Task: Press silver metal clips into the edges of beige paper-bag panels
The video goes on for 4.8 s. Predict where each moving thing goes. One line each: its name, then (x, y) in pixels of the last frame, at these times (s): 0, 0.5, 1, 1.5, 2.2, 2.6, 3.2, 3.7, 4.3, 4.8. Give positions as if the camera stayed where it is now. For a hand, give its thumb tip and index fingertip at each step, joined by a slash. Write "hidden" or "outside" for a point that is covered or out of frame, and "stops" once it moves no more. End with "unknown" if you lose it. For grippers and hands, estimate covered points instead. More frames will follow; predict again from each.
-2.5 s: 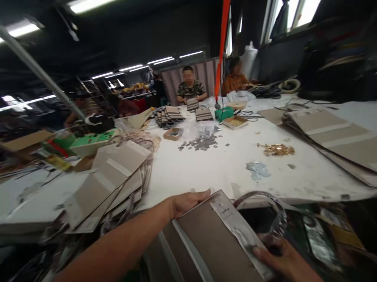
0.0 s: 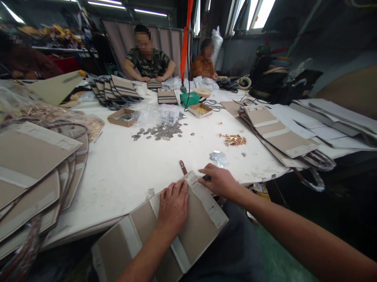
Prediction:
beige bag panel with handles: (156, 241) (149, 232) stops
dark rod-shaped pressing tool: (207, 178) (234, 162) (233, 161) (209, 166) (191, 173) (191, 174) (215, 149) (221, 151) (224, 150) (223, 154)
rectangular silver metal clip: hidden hidden (224, 165) (200, 174) (186, 179) (186, 179) (192, 182) stops
left hand: (185, 194)/(187, 181) (186, 195)/(187, 182) (187, 195)/(187, 182) (186, 196)/(187, 183) (185, 196)/(186, 183) (186, 188)/(187, 183) (185, 183)/(186, 183) stops
right hand: (202, 178)/(200, 171) (227, 165)/(226, 164) (227, 165)/(227, 165) (203, 174)/(201, 175) (190, 180)/(187, 182) (189, 180)/(189, 178) (211, 154)/(209, 151) (218, 155)/(217, 153) (222, 154)/(220, 153) (221, 157)/(220, 157)

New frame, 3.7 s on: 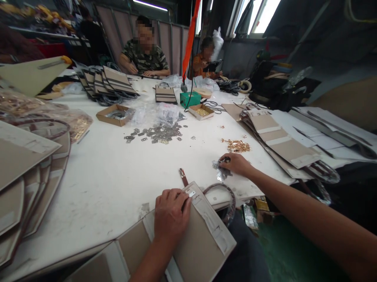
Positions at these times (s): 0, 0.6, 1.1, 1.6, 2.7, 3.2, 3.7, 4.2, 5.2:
dark rod-shaped pressing tool: (226, 160) (228, 158) (228, 163) (229, 161) (237, 151) (225, 205) (219, 206) (217, 209) (221, 215)
square silver metal clip: hidden hidden hidden hidden (227, 155) (212, 214) (207, 212) (207, 214) (210, 218)
left hand: (188, 198)/(189, 198) (188, 198)/(189, 198) (188, 198)/(189, 198) (188, 198)/(189, 198) (191, 199)/(190, 198) (206, 212)/(191, 199) stops
right hand: (222, 164)/(221, 161) (227, 163)/(224, 162) (226, 167)/(224, 166) (227, 166)/(224, 163) (232, 157)/(229, 156) (216, 215)/(213, 213) (211, 215)/(208, 213) (210, 216)/(209, 216) (216, 220)/(208, 214)

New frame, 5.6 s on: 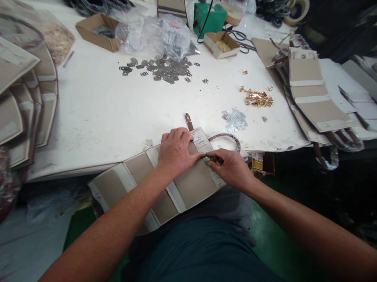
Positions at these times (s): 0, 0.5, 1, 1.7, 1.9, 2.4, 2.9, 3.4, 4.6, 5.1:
dark rod-shaped pressing tool: (217, 160) (218, 158) (223, 170) (222, 167) (218, 165) (221, 124) (197, 125) (186, 141) (203, 128) (219, 150)
left hand: (204, 152)/(194, 141) (204, 152)/(194, 141) (204, 156)/(193, 141) (204, 157)/(192, 141) (204, 156)/(192, 141) (205, 156)/(191, 141) (204, 155)/(191, 141) (192, 144)/(190, 141) (203, 154)/(191, 141) (202, 154)/(192, 139)
right hand: (210, 162)/(204, 156) (210, 162)/(206, 156) (241, 151)/(232, 170) (233, 155)/(226, 171) (232, 154)/(224, 170) (241, 95)/(232, 118) (206, 102)/(206, 125) (170, 144)/(180, 155) (204, 109)/(203, 131) (225, 133)/(221, 149)

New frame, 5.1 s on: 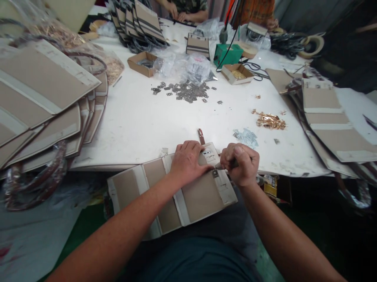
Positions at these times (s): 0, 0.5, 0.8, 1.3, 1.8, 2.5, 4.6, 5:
beige bag panel with handles: (162, 197) (162, 197) (162, 197) (162, 197) (162, 197) (162, 197) (246, 185) (237, 185)
dark rod-shaped pressing tool: (229, 163) (232, 165) (234, 166) (236, 161) (227, 168) (209, 173) (203, 146) (185, 133)
left hand: (212, 166)/(204, 151) (221, 216)/(217, 182) (216, 215)/(220, 179) (216, 216)/(219, 178) (214, 217)/(219, 179) (215, 214)/(218, 178) (192, 209)/(190, 216) (181, 186)/(186, 183)
right hand: (235, 148)/(230, 163) (234, 148)/(230, 164) (241, 146)/(236, 160) (254, 140)/(247, 154) (225, 144)/(224, 163) (195, 170)/(208, 181) (197, 171)/(199, 150) (178, 147)/(178, 138)

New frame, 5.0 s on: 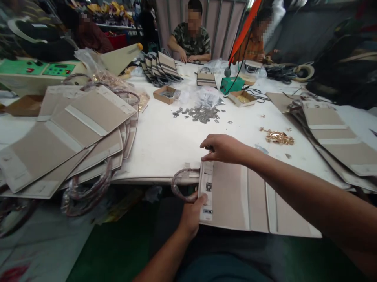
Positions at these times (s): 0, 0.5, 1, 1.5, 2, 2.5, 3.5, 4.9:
dark rod-shaped pressing tool: (210, 148) (221, 170) (216, 168) (222, 170) (215, 173) (221, 167) (215, 164) (256, 140)
left hand: (208, 195)/(210, 194) (209, 187)/(210, 187) (208, 187)/(211, 187) (208, 188)/(211, 187) (210, 190)/(210, 188) (215, 195)/(213, 191) (205, 173)/(205, 160) (208, 177)/(206, 161)
right hand: (205, 159)/(204, 152) (229, 150)/(231, 166) (217, 150)/(223, 166) (216, 160)/(223, 175) (211, 161)/(218, 175) (218, 168)/(217, 168) (215, 165)/(213, 166) (249, 144)/(248, 145)

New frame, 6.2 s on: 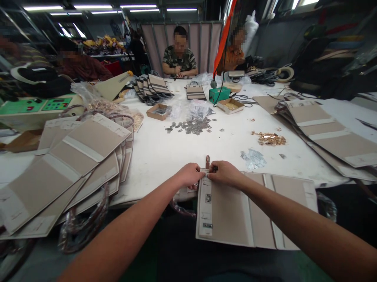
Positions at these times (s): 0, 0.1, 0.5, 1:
dark rod-shaped pressing tool: (214, 168) (213, 168) (226, 162) (218, 156)
right hand: (210, 176)/(211, 175) (211, 175)/(211, 174) (222, 147)/(226, 158) (206, 143)/(212, 157)

